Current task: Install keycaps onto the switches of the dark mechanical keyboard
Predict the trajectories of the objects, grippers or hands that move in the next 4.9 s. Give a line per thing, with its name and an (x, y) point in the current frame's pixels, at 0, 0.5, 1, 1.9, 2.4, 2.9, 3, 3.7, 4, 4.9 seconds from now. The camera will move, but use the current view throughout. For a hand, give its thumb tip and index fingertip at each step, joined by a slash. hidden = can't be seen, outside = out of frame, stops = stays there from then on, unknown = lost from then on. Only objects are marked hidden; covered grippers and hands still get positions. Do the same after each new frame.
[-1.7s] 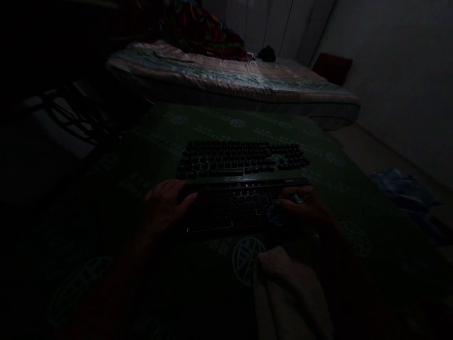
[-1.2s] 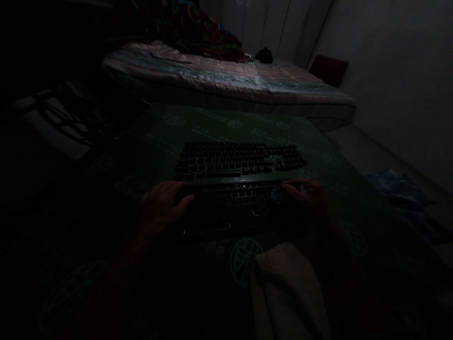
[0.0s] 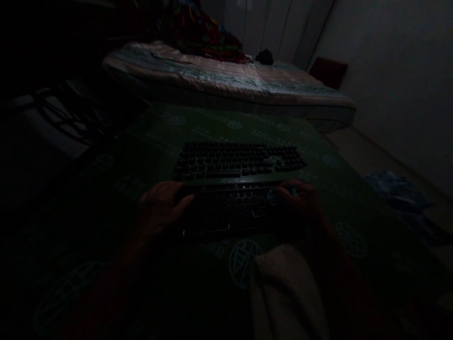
small blue brush: (277, 195) (284, 192) (281, 194) (276, 193) (286, 189) (277, 184) (277, 185) (286, 185) stops
right hand: (278, 187)/(280, 190) (281, 186)/(282, 189) (282, 186)/(284, 189) (277, 187)/(278, 189) (283, 181)/(285, 185) (273, 180)/(275, 182) (273, 180)/(275, 181) (282, 178)/(283, 182) stops

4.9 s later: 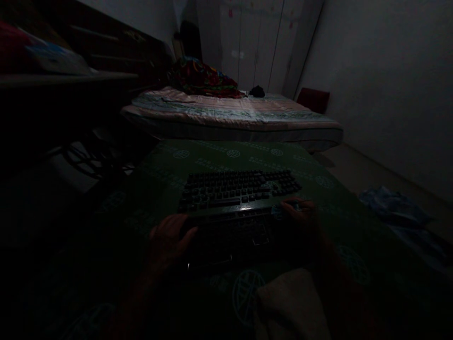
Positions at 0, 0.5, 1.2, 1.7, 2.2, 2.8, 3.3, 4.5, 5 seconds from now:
small blue brush: (282, 211) (279, 216) (275, 217) (278, 220) (280, 223) (279, 222) (274, 222) (278, 224) (290, 221)
left hand: (193, 228)/(189, 219) (194, 228)/(189, 219) (194, 228)/(189, 220) (197, 236)/(193, 226) (197, 235)/(193, 225) (194, 229)/(190, 220) stops
right hand: (282, 204)/(283, 206) (278, 210)/(279, 212) (275, 212)/(275, 214) unknown

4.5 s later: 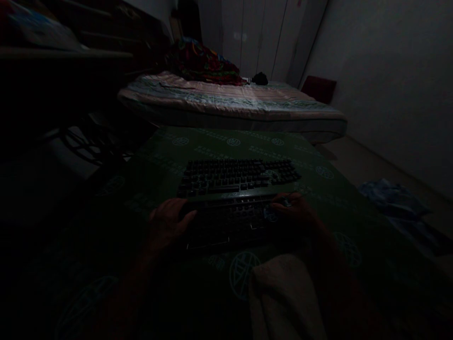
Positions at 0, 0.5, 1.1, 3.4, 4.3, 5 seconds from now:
small blue brush: (274, 211) (286, 208) (279, 214) (266, 225) (256, 227) (255, 228)
right hand: (274, 204)/(274, 204) (281, 202)/(283, 203) (277, 206)/(279, 207) (260, 220)/(260, 220) (251, 223)/(250, 221) (249, 225)/(249, 223)

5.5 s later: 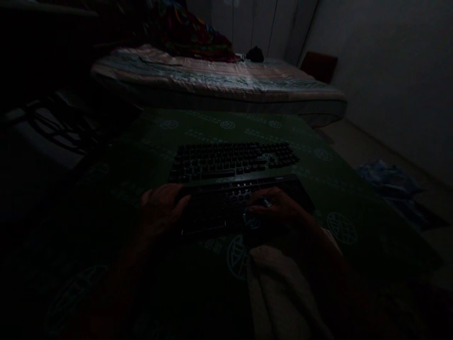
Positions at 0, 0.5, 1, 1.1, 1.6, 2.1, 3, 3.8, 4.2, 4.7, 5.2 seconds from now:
small blue brush: (255, 213) (270, 208) (262, 207) (269, 200) (267, 206) (266, 211) (261, 201) (254, 190) (261, 190) (300, 170) (292, 174)
black keyboard with wide glossy frame: (231, 206) (231, 206) (231, 206) (231, 206) (231, 206) (231, 206) (231, 206) (231, 206) (231, 206) (230, 205) (221, 208)
left hand: (186, 197)/(184, 189) (186, 196)/(185, 189) (207, 209)/(204, 192) (209, 210)/(205, 193) (210, 211)/(205, 192) (214, 217)/(206, 192) (214, 217)/(205, 192) (214, 217)/(205, 192) (214, 217)/(205, 192) (215, 216)/(206, 192) (205, 218)/(197, 193)
right hand: (250, 211)/(251, 210) (260, 202)/(262, 203) (256, 202)/(257, 200) (261, 197)/(262, 196) (261, 201)/(262, 200) (258, 207)/(259, 205) (260, 195)/(260, 195) (254, 190)/(254, 189) (258, 188)/(258, 187) (300, 164)/(302, 167) (294, 166)/(296, 169)

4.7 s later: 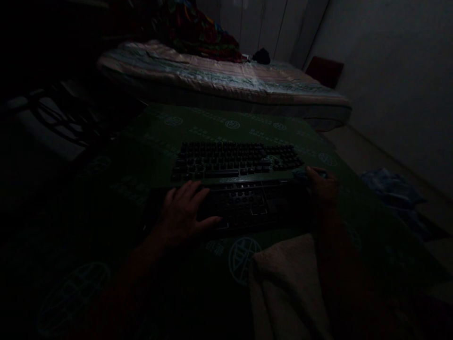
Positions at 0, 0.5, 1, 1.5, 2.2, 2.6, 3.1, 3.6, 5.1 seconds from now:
small blue brush: (306, 174) (298, 177) (264, 186) (251, 195) (253, 193) (247, 195) (247, 195) (254, 195) (264, 191)
black keyboard with wide glossy frame: (233, 206) (224, 208) stops
left hand: (217, 217)/(209, 192) (207, 218)/(200, 192) stops
right hand: (306, 168)/(307, 171) (300, 169)/(302, 172) (265, 185)/(263, 184) (254, 196)/(251, 196) (253, 197)/(250, 197) (249, 198)/(247, 198) (250, 200)/(249, 200) (254, 197)/(251, 197) (263, 193)/(262, 192)

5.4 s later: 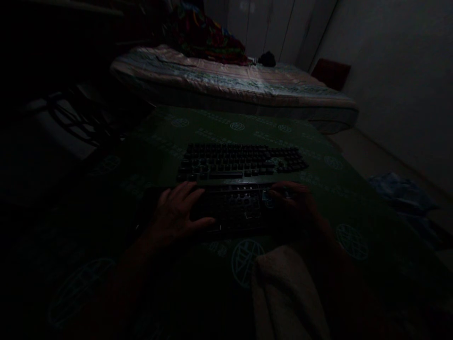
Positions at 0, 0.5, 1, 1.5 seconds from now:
small blue brush: (273, 196) (269, 199) (277, 197) (281, 192)
right hand: (269, 194)/(268, 193) (270, 193)/(269, 193) (273, 192)/(272, 192) (278, 190)/(278, 190)

